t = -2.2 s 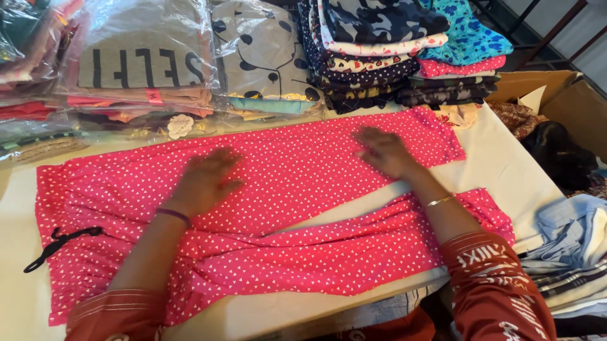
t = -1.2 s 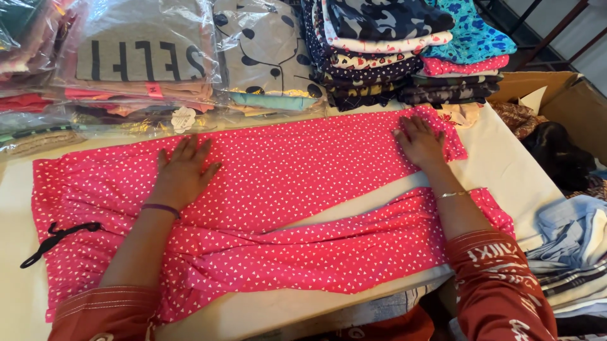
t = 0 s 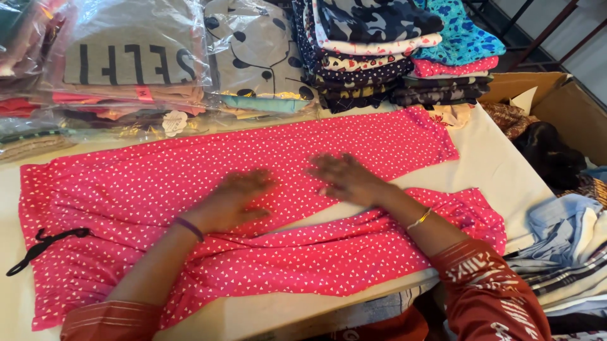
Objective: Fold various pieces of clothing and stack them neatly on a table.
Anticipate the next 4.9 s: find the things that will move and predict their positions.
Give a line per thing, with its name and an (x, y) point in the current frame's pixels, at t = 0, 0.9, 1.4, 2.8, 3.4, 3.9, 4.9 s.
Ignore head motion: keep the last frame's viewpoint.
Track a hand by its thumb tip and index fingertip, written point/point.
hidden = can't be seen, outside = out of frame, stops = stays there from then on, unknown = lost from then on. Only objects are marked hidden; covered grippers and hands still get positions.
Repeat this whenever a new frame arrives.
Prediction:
pink pants with white heart print: (256, 208) (256, 208) (256, 208) (248, 227) (253, 185) (261, 176) (260, 178)
left hand: (266, 214)/(275, 182) (260, 200)/(260, 166) (203, 168)/(188, 142) (7, 339)/(22, 339) (54, 156)/(57, 141) (109, 164)/(92, 151) (274, 215)/(279, 206)
right hand: (323, 194)/(307, 170) (340, 168)/(331, 145) (388, 148)/(395, 125) (406, 251)/(399, 230) (481, 119)/(476, 116) (442, 124)/(442, 114) (437, 126)/(449, 117)

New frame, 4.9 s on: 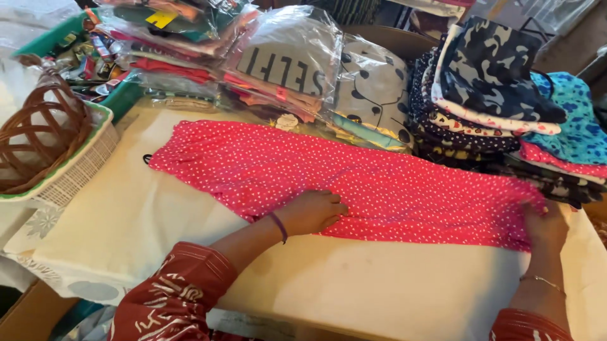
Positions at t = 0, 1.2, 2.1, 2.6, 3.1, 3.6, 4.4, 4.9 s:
pink pants with white heart print: (332, 188) (320, 178) (320, 183) (324, 183) (324, 180) (317, 182) stops
left hand: (337, 221)/(343, 215) (328, 213)/(342, 203) (323, 218)/(340, 210) (237, 219)/(249, 201) (331, 218)/(340, 213) (371, 227)/(378, 204) (369, 223)/(378, 202) (307, 160)/(300, 136)
right hand: (523, 204)/(541, 199) (538, 206)/(557, 192) (441, 188)/(450, 171) (438, 191)/(448, 172) (440, 190)/(454, 169) (376, 204)/(374, 184) (385, 207)/(378, 184) (458, 189)/(471, 176)

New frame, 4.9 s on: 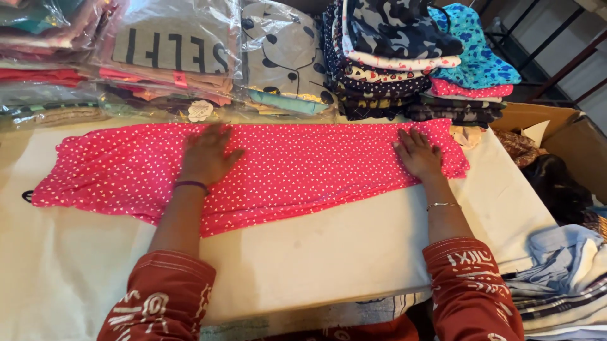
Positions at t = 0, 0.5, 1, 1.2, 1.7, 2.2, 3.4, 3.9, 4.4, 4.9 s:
left hand: (242, 151)/(228, 127) (287, 180)/(284, 150) (282, 177)/(281, 151) stops
right hand: (394, 145)/(402, 130) (322, 182)/(311, 160) (367, 153)/(370, 136) (311, 198)/(300, 173) (400, 142)/(409, 131) (338, 168)/(333, 148) (387, 147)/(392, 133) (351, 164)/(343, 145) (340, 169)/(335, 150) (405, 144)/(414, 132)

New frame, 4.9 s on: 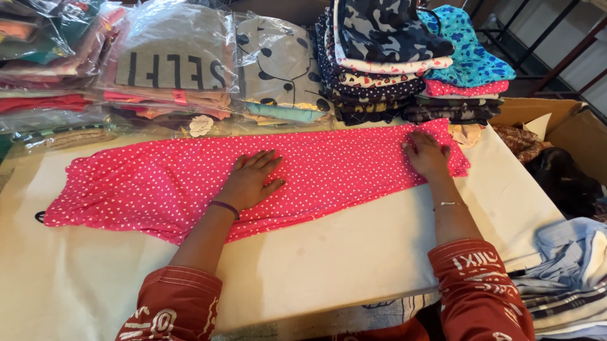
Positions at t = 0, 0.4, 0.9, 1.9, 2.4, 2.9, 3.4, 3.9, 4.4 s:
pink pants with white heart print: (262, 182) (262, 182) (264, 181) (226, 187) (229, 187) (229, 184) (233, 187) (305, 177) (284, 181)
left hand: (281, 184)/(280, 159) (279, 182)/(278, 157) (214, 158)/(197, 136) (266, 173)/(258, 143) (227, 183)/(219, 140) (281, 177)/(286, 155) (238, 161)/(224, 141) (293, 172)/(277, 150) (225, 128)/(242, 131)
right hand: (402, 144)/(410, 132) (318, 193)/(306, 171) (446, 147)/(472, 143) (322, 168)/(324, 131) (317, 194)/(310, 168) (295, 182)/(290, 164) (332, 165)/(338, 142) (421, 133)/(419, 100) (305, 141)/(302, 73)

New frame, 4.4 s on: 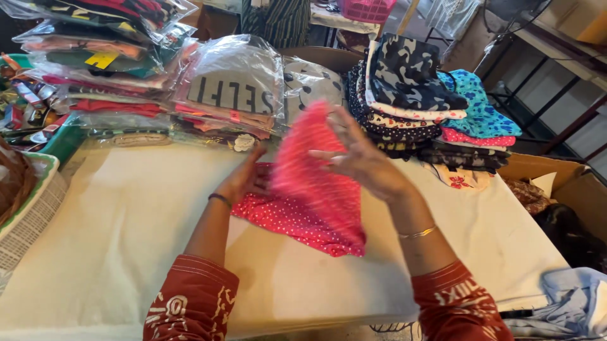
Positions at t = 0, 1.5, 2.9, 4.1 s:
pink pants with white heart print: (308, 197) (291, 204) (288, 208) (313, 194)
left hand: (261, 146)/(271, 152) (314, 201)/(307, 176) (247, 178)/(235, 174) (291, 158)/(279, 137)
right hand: (336, 160)/(338, 106) (348, 267)/(353, 269) (303, 212)/(301, 182) (308, 219)/(299, 184)

